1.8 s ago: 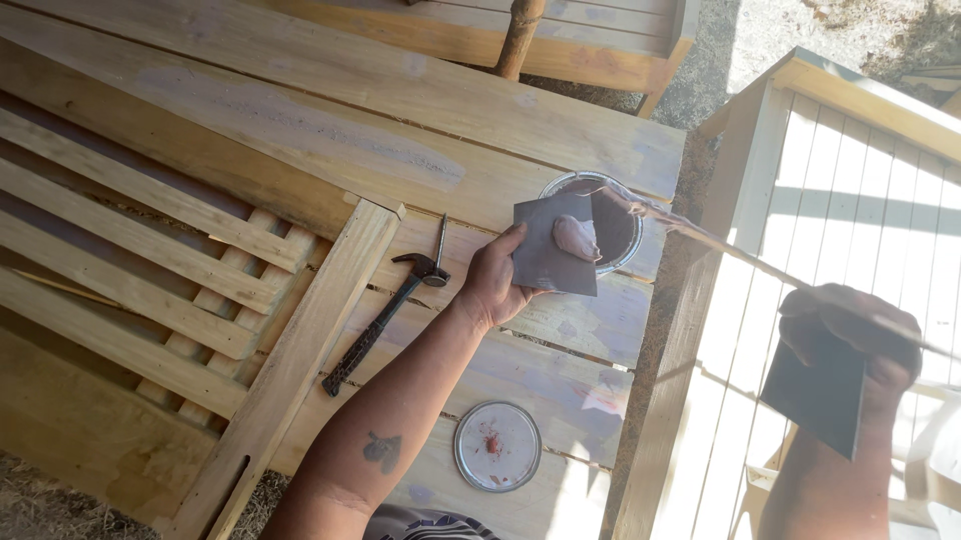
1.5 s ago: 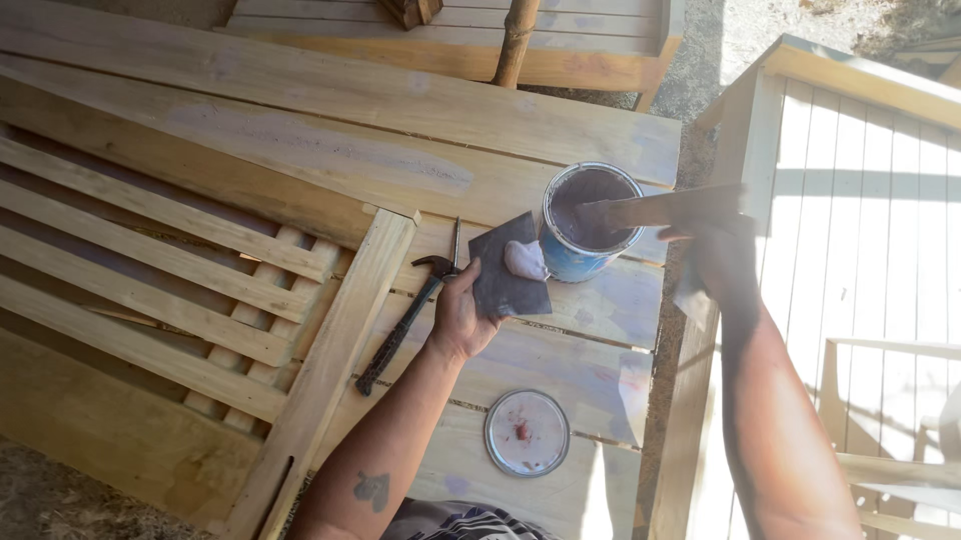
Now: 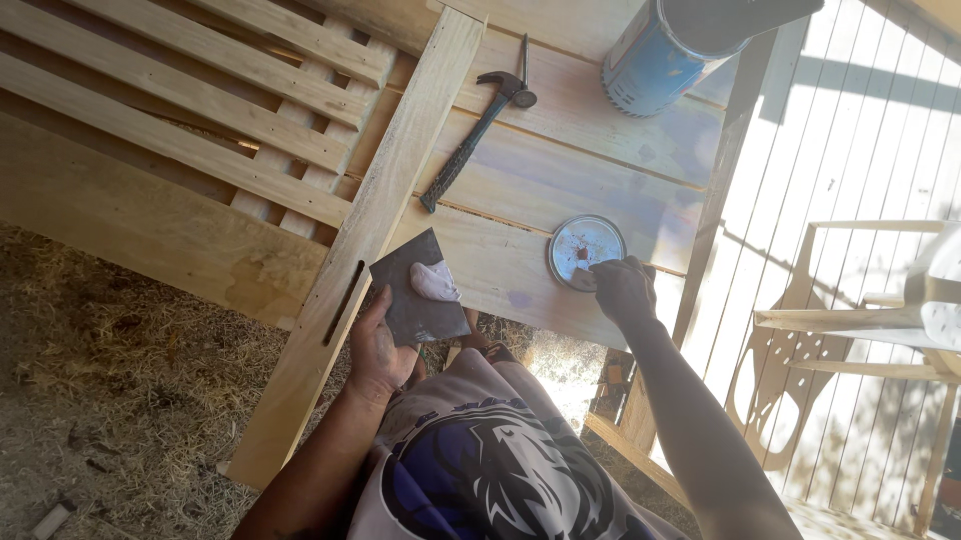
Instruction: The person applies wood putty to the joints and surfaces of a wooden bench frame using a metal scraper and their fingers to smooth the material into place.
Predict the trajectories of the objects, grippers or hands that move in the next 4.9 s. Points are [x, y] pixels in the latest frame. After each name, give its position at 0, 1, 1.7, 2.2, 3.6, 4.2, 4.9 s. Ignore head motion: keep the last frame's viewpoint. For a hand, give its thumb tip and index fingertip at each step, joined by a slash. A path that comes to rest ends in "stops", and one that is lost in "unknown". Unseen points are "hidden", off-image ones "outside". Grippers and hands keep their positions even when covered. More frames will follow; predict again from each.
square metal scraper: [419, 289] [476, 289] [436, 289] [424, 279] [415, 288] [395, 285] [398, 279]
square metal scraper: [586, 279] [572, 304] [513, 301] [518, 329] [481, 308] [457, 346] [465, 297]
left hand: [385, 286]/[405, 266] [444, 318]/[460, 285] [427, 351]/[403, 298] [413, 344]/[395, 296] [412, 343]/[393, 287] [386, 350]/[358, 289] [394, 338]/[376, 282]
right hand: [602, 277]/[590, 270] [582, 324]/[576, 311] [509, 337]/[492, 328] [508, 362]/[485, 349] [499, 349]/[454, 340] [459, 363]/[433, 367] [471, 337]/[424, 334]

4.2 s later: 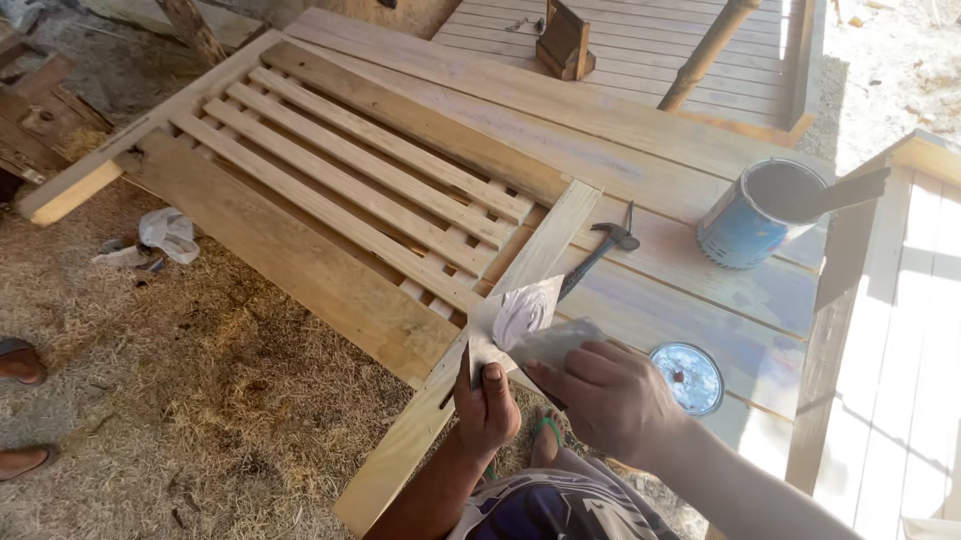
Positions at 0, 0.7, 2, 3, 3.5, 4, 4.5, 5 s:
square metal scraper: [510, 324] [507, 329] [496, 325] [494, 327] [493, 327] [495, 326] [496, 336] [485, 326]
square metal scraper: [556, 348] [569, 312] [541, 355] [567, 316] [547, 356] [543, 315] [549, 335] [531, 322]
left hand: [494, 367]/[484, 323] [495, 371]/[490, 330] [484, 366]/[479, 335] [481, 373]/[480, 335] [477, 373]/[465, 328] [482, 373]/[474, 326] [479, 379]/[469, 333] [471, 370]/[461, 327]
right hand: [553, 364]/[539, 356] [566, 344]/[540, 328] [541, 360]/[515, 353] [557, 347]/[533, 327] [545, 362]/[519, 354] [553, 349]/[523, 336] [543, 361]/[519, 344] [532, 346]/[508, 330]

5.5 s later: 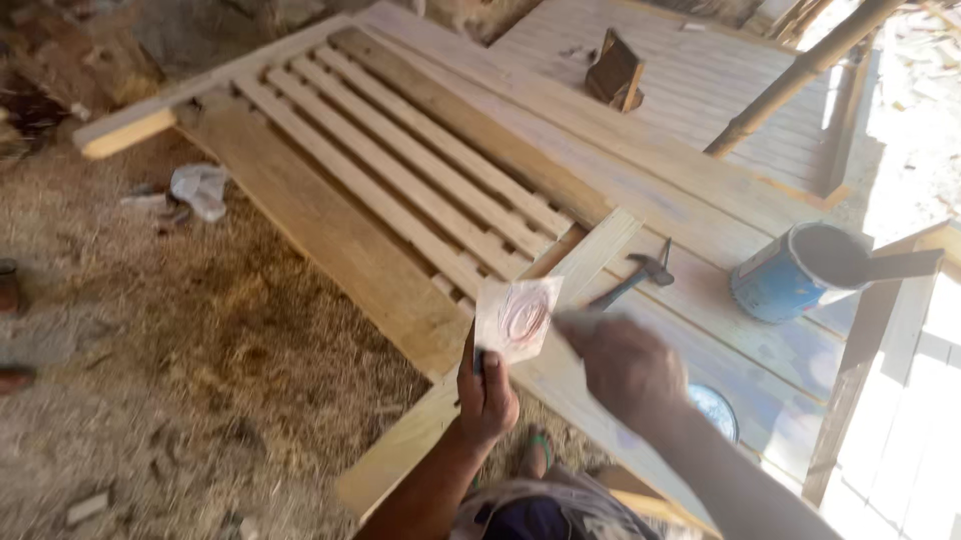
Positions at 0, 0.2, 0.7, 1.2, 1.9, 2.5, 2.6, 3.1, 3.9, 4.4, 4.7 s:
square metal scraper: [515, 320] [511, 315] [495, 317] [477, 320] [498, 312] [554, 312] [561, 326] [516, 376] [456, 408] [358, 374] [381, 347]
square metal scraper: [583, 328] [554, 339] [591, 310] [581, 312] [614, 317] [562, 378] [568, 388] [601, 317] [491, 358] [502, 324] [425, 335]
left hand: [494, 353]/[489, 317] [488, 354]/[483, 312] [449, 335]/[455, 307] [416, 331]/[426, 303] [443, 305]/[464, 279] [530, 348]/[560, 274] [535, 373]/[561, 298] [482, 366]/[487, 340] [425, 397]/[433, 369] [319, 390]/[324, 370] [354, 359]/[360, 346]
right hand: [579, 345]/[549, 331] [546, 353]/[527, 347] [589, 343]/[581, 324] [593, 334]/[581, 325] [618, 325]/[626, 303] [539, 363]/[554, 363] [542, 373]/[563, 375] [641, 292]/[616, 222] [484, 322]/[455, 310] [509, 327]/[506, 313] [440, 348]/[418, 343]

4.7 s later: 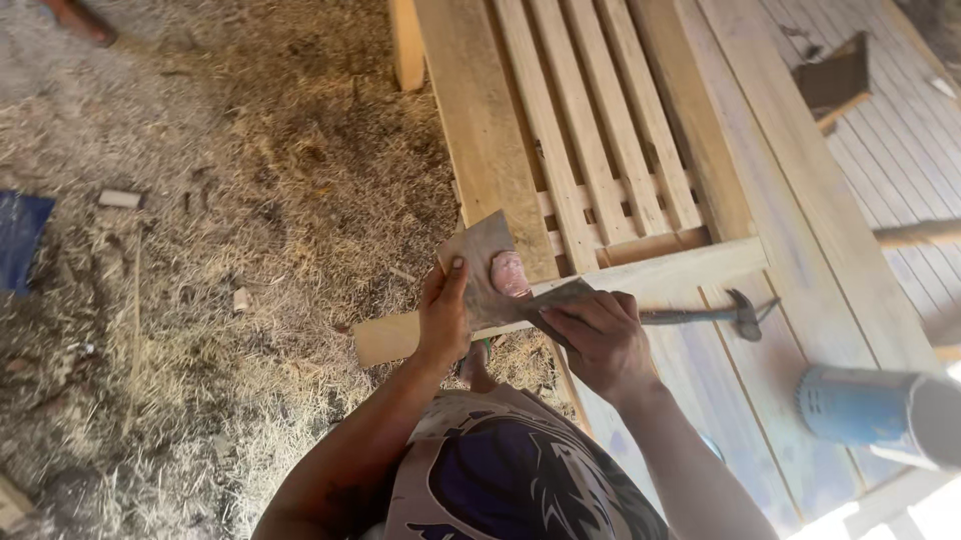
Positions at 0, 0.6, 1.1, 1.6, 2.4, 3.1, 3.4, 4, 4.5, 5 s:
square metal scraper: [488, 272] [430, 258] [387, 280] [385, 273] [399, 300] [395, 301] [404, 298] [428, 282] [447, 262] [452, 263]
square metal scraper: [557, 306] [515, 291] [511, 278] [547, 282] [492, 322] [539, 299] [547, 293] [496, 312] [524, 300] [538, 304]
left hand: [458, 265]/[469, 256] [415, 261]/[425, 262] [359, 285]/[368, 267] [349, 280]/[361, 264] [363, 301]/[374, 286] [358, 302]/[380, 293] [386, 304]/[391, 296] [392, 291]/[402, 277] [417, 263]/[426, 258] [429, 256]/[425, 232]
right hand: [561, 328]/[548, 310] [533, 293]/[515, 289] [520, 285]/[516, 283] [542, 296]/[534, 288] [508, 333]/[493, 324] [542, 313]/[525, 300] [551, 309]/[534, 298] [500, 308]/[491, 290] [539, 318]/[515, 302] [555, 304]/[529, 301]

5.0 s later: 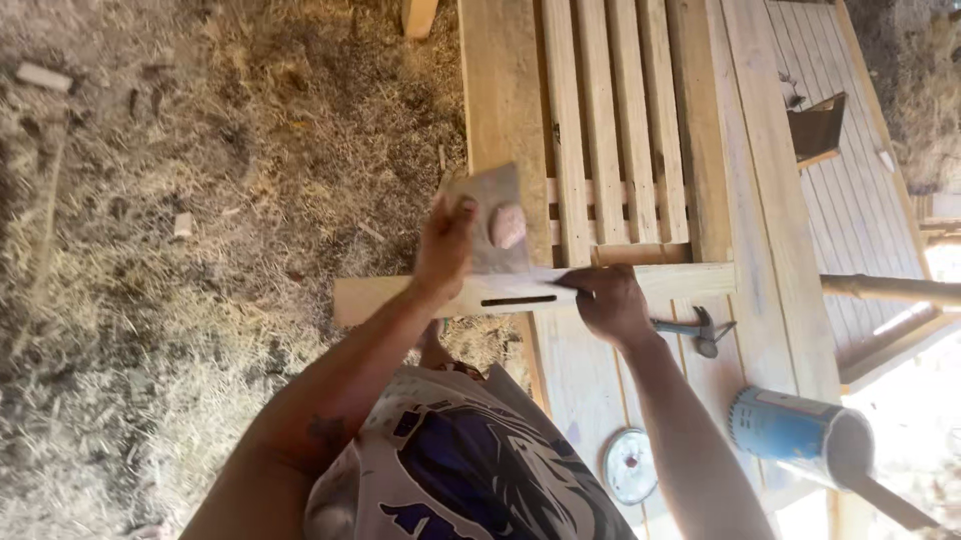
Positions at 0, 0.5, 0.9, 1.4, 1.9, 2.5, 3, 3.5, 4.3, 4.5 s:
square metal scraper: [486, 222] [434, 239] [442, 242] [418, 254] [418, 246] [501, 215] [526, 229] [542, 169] [501, 177] [483, 180]
square metal scraper: [562, 282] [539, 286] [523, 265] [498, 261] [496, 230] [564, 258] [601, 268] [606, 255] [605, 228] [607, 235]
left hand: [467, 209]/[467, 183] [411, 226]/[422, 215] [418, 229]/[428, 221] [395, 241]/[407, 234] [387, 236]/[397, 225] [468, 217]/[478, 206] [510, 202]/[521, 198] [521, 152]/[527, 168] [482, 164]/[486, 157] [462, 164]/[468, 162]
right hand: [578, 286]/[553, 278] [537, 307]/[523, 285] [535, 277]/[519, 262] [503, 284]/[492, 263] [498, 235]/[495, 229] [550, 281]/[554, 255] [588, 287]/[588, 270] [617, 266]/[606, 252] [617, 245]/[602, 230] [610, 243]/[610, 238]

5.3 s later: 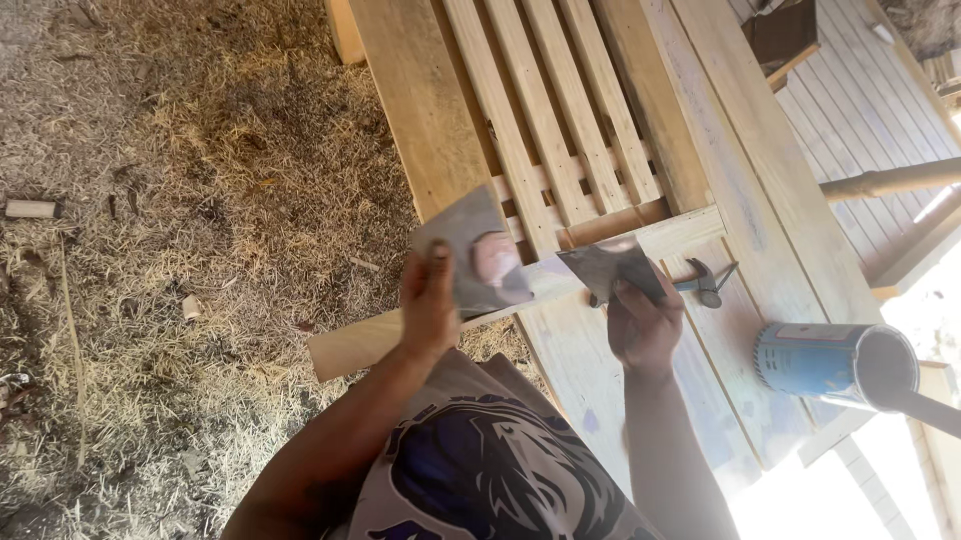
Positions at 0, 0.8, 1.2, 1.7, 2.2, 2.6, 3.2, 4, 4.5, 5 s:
square metal scraper: [473, 253] [621, 253] [663, 203] [635, 197] [640, 205] [627, 211] [626, 206] [652, 199] [653, 214] [638, 196]
square metal scraper: [608, 270] [725, 306] [754, 249] [728, 223] [690, 236] [729, 195] [721, 217] [734, 218] [793, 247] [714, 259]
left hand: [441, 262]/[448, 277] [599, 238]/[604, 218] [649, 189]/[639, 182] [632, 173]/[612, 181] [636, 180]/[619, 185] [617, 192]/[606, 191] [613, 184]/[606, 188] [643, 186]/[632, 180] [644, 201]/[638, 204] [626, 188]/[624, 184]
right hand: [622, 292]/[612, 266] [697, 328]/[687, 301] [758, 260]/[736, 243] [722, 240]/[709, 220] [697, 249]/[688, 237] [731, 213]/[706, 203] [724, 225]/[714, 218] [742, 230]/[738, 209] [786, 271]/[791, 247] [719, 267]/[694, 254]

